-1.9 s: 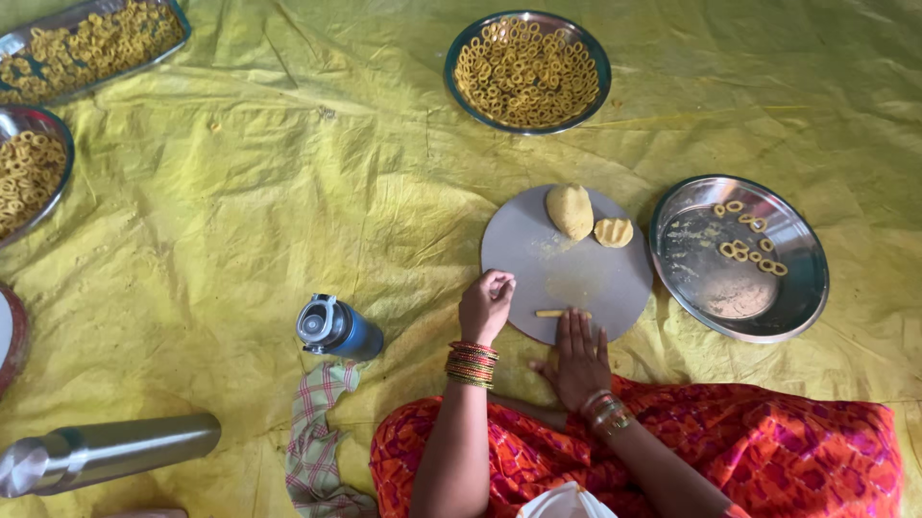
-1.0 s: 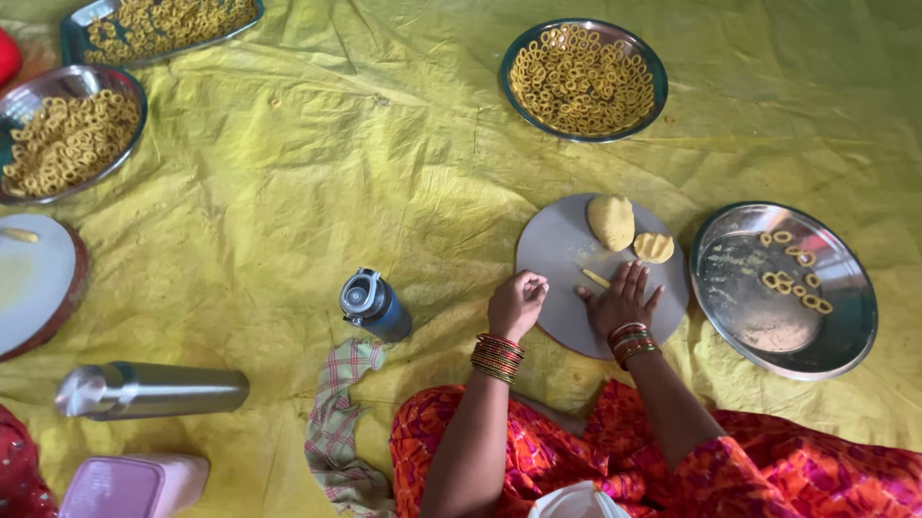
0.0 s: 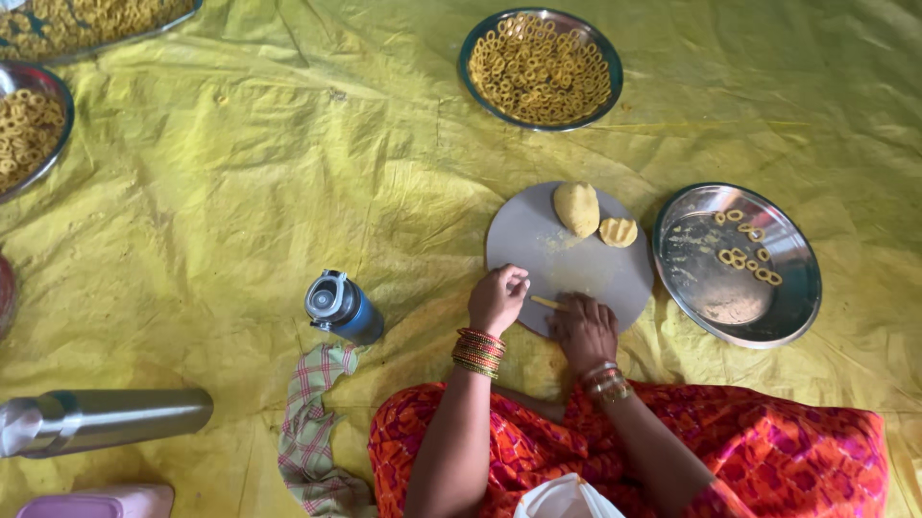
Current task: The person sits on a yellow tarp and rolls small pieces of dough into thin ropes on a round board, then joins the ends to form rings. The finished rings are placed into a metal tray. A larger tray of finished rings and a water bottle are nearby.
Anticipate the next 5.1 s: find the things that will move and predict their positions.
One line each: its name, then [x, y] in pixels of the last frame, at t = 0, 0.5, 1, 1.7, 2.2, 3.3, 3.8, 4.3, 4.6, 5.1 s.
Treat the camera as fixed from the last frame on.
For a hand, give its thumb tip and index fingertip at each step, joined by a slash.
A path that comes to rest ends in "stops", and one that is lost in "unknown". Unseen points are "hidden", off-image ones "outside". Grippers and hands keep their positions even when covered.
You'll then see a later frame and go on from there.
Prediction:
long dough rope: [559, 307] [547, 311] [558, 295] [565, 291] [563, 283] [574, 294] [572, 290] [569, 295] [567, 298] [566, 303]
left hand: [528, 282]/[524, 276] [541, 308]/[540, 312] [543, 300]/[536, 278] [542, 294]/[531, 282] [536, 287]/[529, 280] [532, 281]/[516, 265] [523, 275]/[507, 257] [521, 272]/[510, 260] [526, 272]/[515, 263] [526, 267]/[518, 268]
right hand: [555, 321]/[562, 300] [557, 321]/[553, 313] [570, 321]/[554, 285] [549, 310]/[582, 279] [524, 318]/[561, 280] [526, 338]/[558, 291] [521, 324]/[554, 282] [522, 302]/[553, 260] [525, 338]/[558, 296] [527, 345]/[563, 303]

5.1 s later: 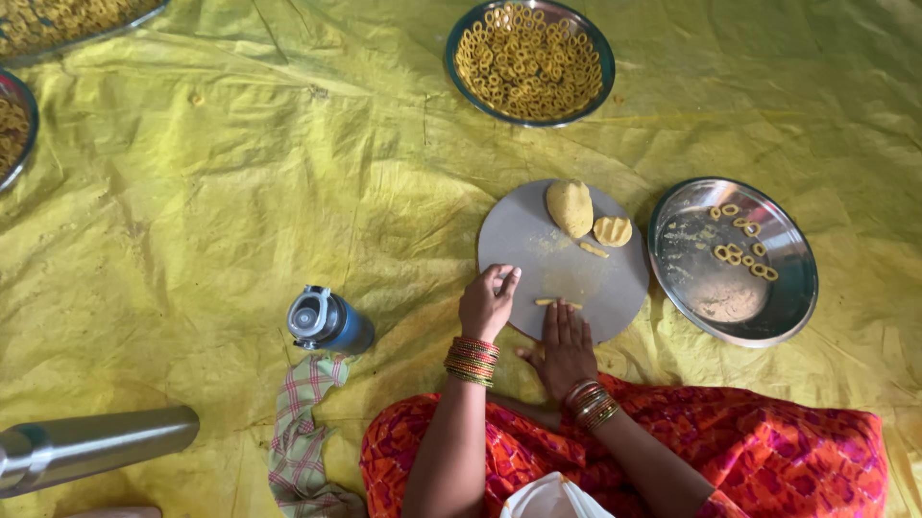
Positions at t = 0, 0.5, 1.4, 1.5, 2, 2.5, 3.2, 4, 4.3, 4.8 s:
long dough rope: [559, 304] [560, 299] [569, 288] [565, 303] [563, 300] [567, 287] [562, 312] [565, 292] [555, 300] [572, 289]
right hand: [519, 347]/[556, 303] [525, 335]/[562, 294] [536, 316]/[580, 279] [531, 346]/[571, 305] [530, 339]/[572, 298] [515, 286]/[551, 248] [502, 351]/[535, 300] [515, 292]/[544, 249] [513, 333]/[546, 290] [524, 162]/[542, 131]

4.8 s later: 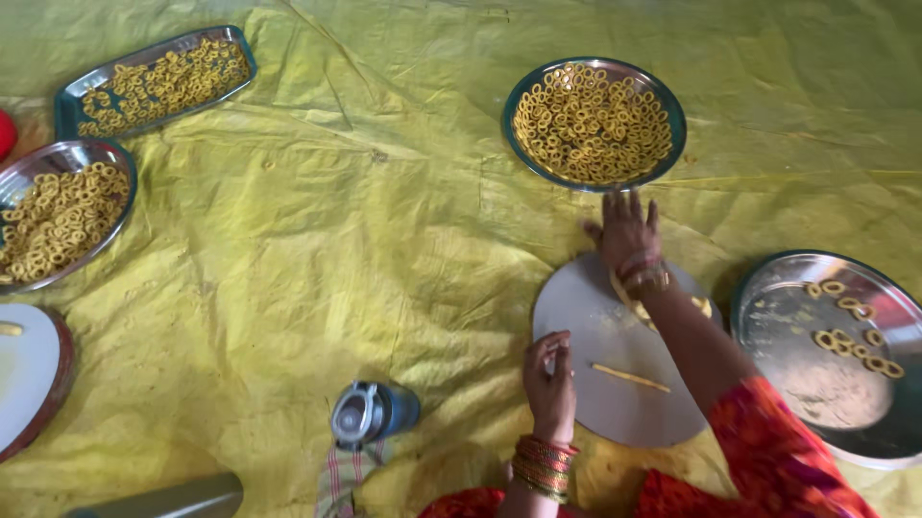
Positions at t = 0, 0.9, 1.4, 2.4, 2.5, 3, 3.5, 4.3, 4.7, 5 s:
long dough rope: [630, 377] [630, 377] [630, 377] [626, 366] [629, 353] [628, 348] [627, 372] [636, 360] [626, 385] [630, 370]
round steel tray full of dough rings: [594, 124] [604, 168] stops
round steel tray with a few dough rings: [840, 357] [860, 357] [818, 277] [808, 261] stops
left hand: [565, 344]/[568, 336] [557, 337]/[562, 331] [572, 343]/[576, 339] [557, 341]/[552, 326] [560, 341]/[554, 327] stops
right hand: [583, 223]/[604, 189] [785, 285]/[859, 250] [849, 347]/[872, 347] [583, 405]/[625, 358] [587, 384]/[630, 341] [587, 371]/[632, 332] [577, 420]/[608, 363] [563, 373]/[600, 321] [562, 424]/[600, 366] [568, 380]/[611, 333]

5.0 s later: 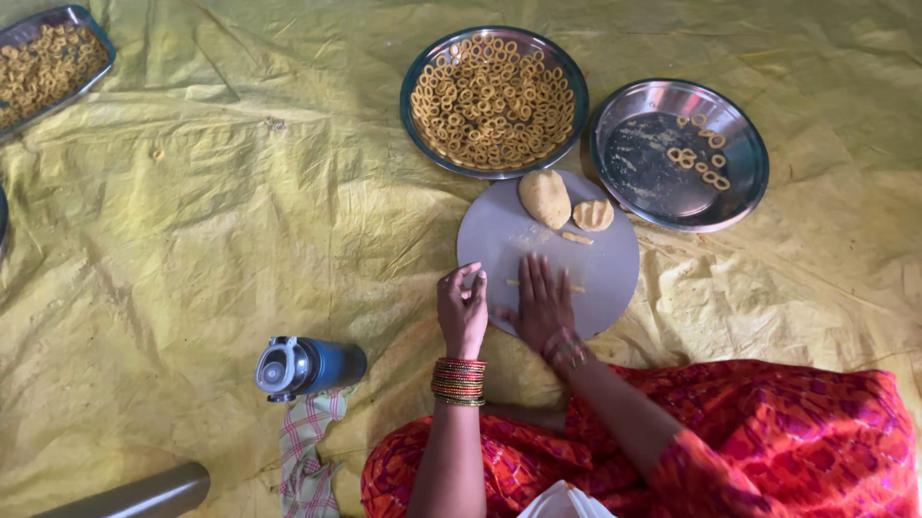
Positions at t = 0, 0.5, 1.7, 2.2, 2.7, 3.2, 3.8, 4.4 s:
right hand: [497, 308]/[528, 257] [491, 306]/[508, 252] [491, 348]/[506, 294] [495, 322]/[509, 271] [491, 318]/[509, 265] [505, 289]/[538, 243] [515, 285]/[551, 242] [511, 289]/[542, 246]

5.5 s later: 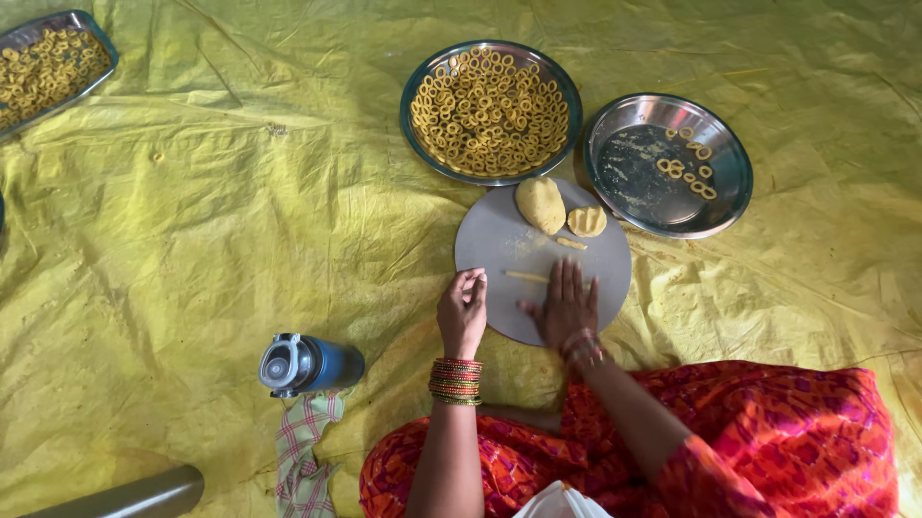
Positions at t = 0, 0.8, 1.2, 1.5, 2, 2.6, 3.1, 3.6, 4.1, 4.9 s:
long dough rope: [549, 281] [550, 297] [557, 298] [563, 273] [566, 280] [569, 269] [572, 265] [578, 265] [582, 262] [578, 268]
right hand: [520, 299]/[561, 261] [535, 337]/[566, 292] [544, 332]/[580, 291] [554, 289]/[590, 252] [560, 302]/[595, 263] [564, 284]/[596, 244] [576, 288]/[608, 254] [588, 288]/[624, 256] [579, 293]/[614, 254] [536, 291]/[569, 250]

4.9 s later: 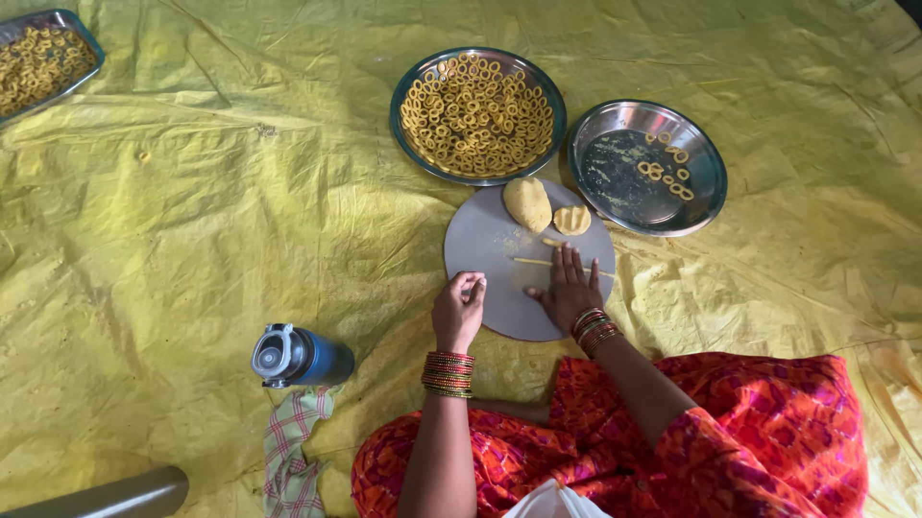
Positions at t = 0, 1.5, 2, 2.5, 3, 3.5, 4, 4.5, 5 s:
long dough rope: [566, 266] [563, 273] [564, 274] [559, 274] [555, 276] [553, 273] [548, 269] [541, 265] [538, 264]
short dough piece: [556, 243] [559, 219] stops
right hand: [526, 288]/[558, 249] [568, 224]/[570, 227] [512, 292]/[547, 252] [505, 298]/[538, 254] [501, 295]/[531, 255] [493, 291]/[523, 249] [493, 291]/[513, 245] [489, 281]/[502, 239] [485, 278]/[492, 239]

